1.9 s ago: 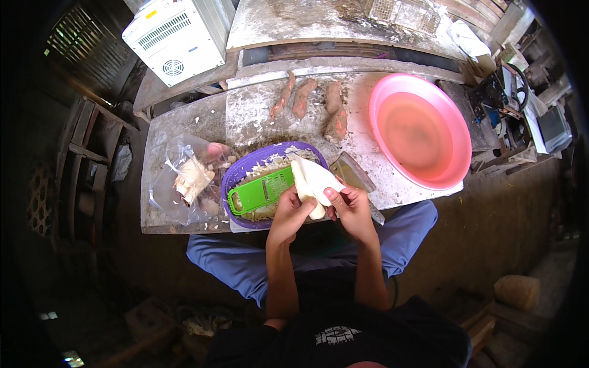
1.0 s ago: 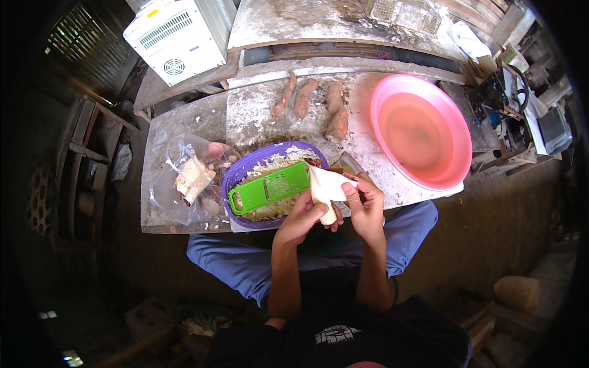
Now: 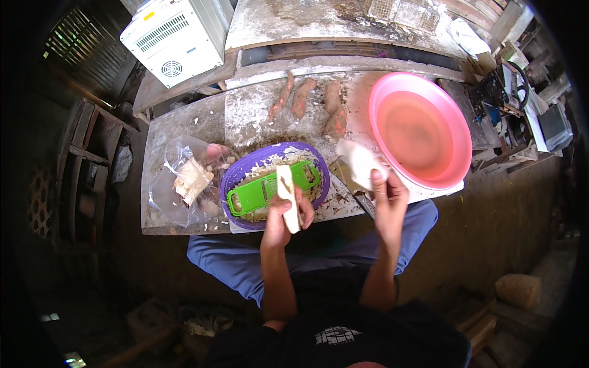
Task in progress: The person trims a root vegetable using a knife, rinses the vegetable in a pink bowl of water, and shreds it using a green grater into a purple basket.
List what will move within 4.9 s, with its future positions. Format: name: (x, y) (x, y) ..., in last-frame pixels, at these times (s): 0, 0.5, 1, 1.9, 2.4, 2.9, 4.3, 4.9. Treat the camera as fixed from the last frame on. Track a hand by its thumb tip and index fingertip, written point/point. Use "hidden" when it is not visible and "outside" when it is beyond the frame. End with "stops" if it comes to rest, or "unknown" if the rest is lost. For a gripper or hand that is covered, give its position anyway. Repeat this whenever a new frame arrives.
peeled white cassava root: (288, 198) (293, 185) (288, 181) (302, 182) (304, 187) (317, 188) (317, 184) (309, 186)
large sheet of cassava peel: (361, 164) (328, 175) (314, 183) (322, 188) (325, 185) (335, 192) (337, 189) (328, 185)
left hand: (289, 202)/(298, 199) (290, 181)/(298, 171) (278, 188)/(286, 167) (297, 191)/(301, 168) (293, 194)/(303, 171) (312, 199)/(320, 176) (314, 195)/(320, 174) (302, 197)/(307, 172)
right hand: (375, 176)/(369, 175) (338, 188)/(336, 180) (314, 212)/(316, 198) (322, 210)/(323, 201) (322, 204)/(322, 193) (325, 207)/(329, 202) (328, 200)/(333, 196) (323, 205)/(324, 195)

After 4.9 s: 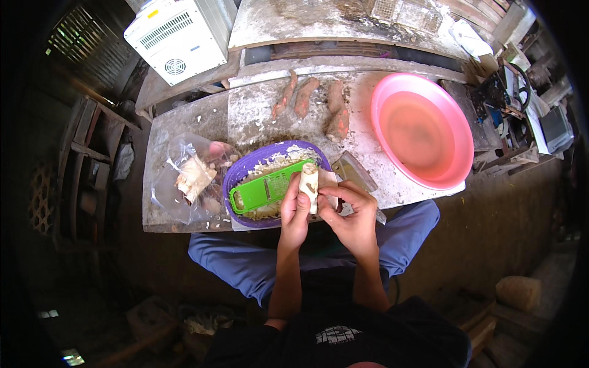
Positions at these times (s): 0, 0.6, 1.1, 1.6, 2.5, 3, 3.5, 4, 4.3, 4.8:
peeled white cassava root: (309, 186) (317, 188) (301, 185) (305, 184) (297, 184) (323, 183) (326, 185) (328, 187) (328, 186) (321, 184)
large sheet of cassava peel: (329, 185) (338, 188) (330, 188) (324, 191) (328, 185) (345, 180) (351, 181) (351, 182) (349, 181) (346, 181)
left hand: (302, 196)/(308, 172) (313, 198)/(319, 178) (287, 190)/(302, 169) (291, 191)/(309, 171) (282, 189)/(300, 169) (327, 196)/(319, 176) (334, 199)/(324, 183) (336, 204)/(326, 186) (333, 201)/(326, 184) (329, 198)/(322, 181)
right hand: (323, 205)/(324, 195) (325, 207)/(327, 201) (318, 208)/(320, 193) (318, 208)/(320, 195) (327, 199)/(329, 194) (336, 194)/(344, 184) (341, 192)/(348, 183) (341, 196)/(347, 187) (339, 196)/(346, 189) (334, 193)/(341, 183)

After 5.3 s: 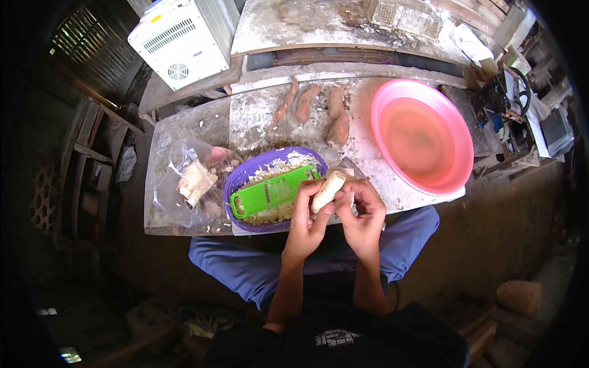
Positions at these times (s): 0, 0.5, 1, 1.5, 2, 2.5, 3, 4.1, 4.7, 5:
peeled white cassava root: (328, 190) (298, 179) (230, 199) (227, 202) (239, 202) (308, 201) (306, 193) (302, 197) (308, 194) (307, 192)
large sheet of cassava peel: (347, 187) (314, 180) (206, 189) (207, 190) (193, 183) stops
cleaver knife: (355, 170) (355, 170) (355, 170) (355, 170) (355, 170) (355, 170) (345, 183) (336, 179) stops
left hand: (333, 206)/(325, 189) (307, 189)/(298, 176) (233, 201)/(235, 196) (231, 208)/(236, 202) (244, 208)/(248, 201) (313, 213)/(303, 201) (307, 203)/(302, 193) (311, 200)/(298, 194) (316, 198)/(304, 192) (315, 196)/(301, 191)
right hand: (337, 200)/(341, 193) (338, 193)/(342, 189) (279, 193)/(286, 188) (262, 183)/(259, 171) (273, 186)/(270, 176) (354, 197)/(360, 177) (334, 222)/(345, 196) (327, 218)/(324, 206) (332, 213)/(327, 201) (329, 213)/(327, 201)

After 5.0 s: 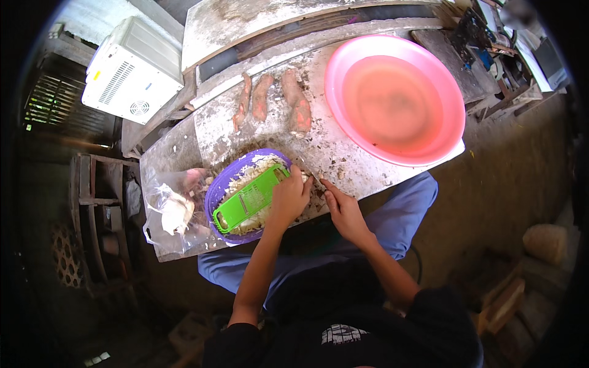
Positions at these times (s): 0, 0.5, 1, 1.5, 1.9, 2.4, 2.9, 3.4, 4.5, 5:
peeled white cassava root: (304, 178) (304, 184) (309, 180) (309, 187) (308, 186) (317, 169) (309, 184) (311, 179) (309, 188) (308, 188)
cleaver knife: (313, 173) (317, 170) (314, 172) (320, 170) (322, 170) (341, 164) (336, 168) (324, 174) (318, 181) (315, 180)
left hand: (313, 181)/(298, 179) (313, 185)/(298, 183) (316, 185)/(303, 180) (315, 191)/(305, 185) (315, 192)/(308, 183) (328, 183)/(316, 169) (312, 190)/(307, 181) (315, 185)/(307, 180) (315, 194)/(306, 187) (315, 193)/(305, 187)
right hand: (330, 196)/(326, 183) (333, 196)/(328, 182) (332, 197)/(329, 186) (336, 194)/(332, 182) (337, 198)/(333, 188) (353, 188)/(347, 177) (347, 190)/(341, 180) (337, 195)/(332, 185) (335, 207)/(331, 195) (333, 206)/(330, 194)

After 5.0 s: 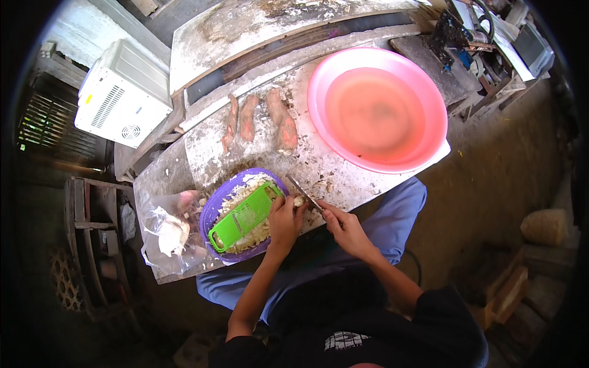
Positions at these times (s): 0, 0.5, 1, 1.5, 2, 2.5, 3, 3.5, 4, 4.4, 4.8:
cleaver knife: (305, 193) (311, 194) (314, 196) (314, 191) (315, 179) (316, 188) (303, 199) (307, 196) (305, 198) (313, 192) (309, 198)
right hand: (326, 217)/(321, 206) (330, 213)/(325, 200) (329, 216)/(325, 204) (329, 218)/(325, 206) (325, 202)/(321, 191) (329, 209)/(323, 197) (326, 214)/(318, 203) stops

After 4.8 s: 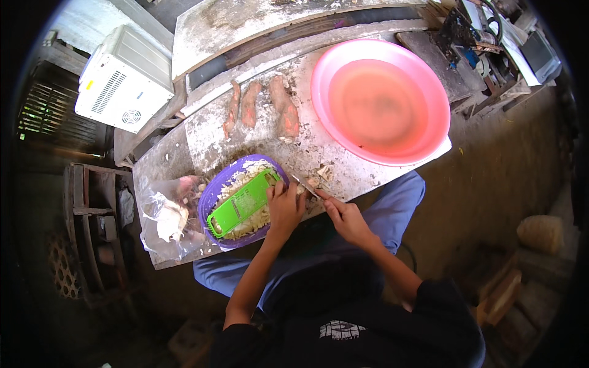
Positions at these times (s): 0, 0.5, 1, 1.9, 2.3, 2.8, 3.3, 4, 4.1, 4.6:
peeled white cassava root: (301, 190) (299, 185) (283, 181) (278, 182) (273, 183) (217, 214) (215, 207) (226, 216) (231, 215) (320, 169)
cleaver knife: (307, 186) (324, 172) (332, 152) stops
small cassava trimmings: (324, 173) (324, 173) (324, 173) (321, 189) (314, 186) (123, 255) (140, 239) hidden hidden hidden
left hand: (307, 193)/(298, 188) (301, 195)/(291, 189) (278, 189)/(273, 189) (275, 189)/(271, 190) (276, 192)/(268, 192) (225, 225)/(216, 230) (221, 217)/(216, 221) (232, 231)/(217, 234) (238, 228)/(223, 231) (315, 183)/(306, 176)
right hand: (327, 206)/(321, 193) (338, 193)/(333, 181) (344, 179)/(344, 158) (341, 199)/(333, 190) (350, 177)/(347, 175) (249, 187)/(244, 183) (242, 186)/(230, 185) (253, 165)/(248, 157) (270, 154)/(267, 147) (337, 173)/(331, 142)

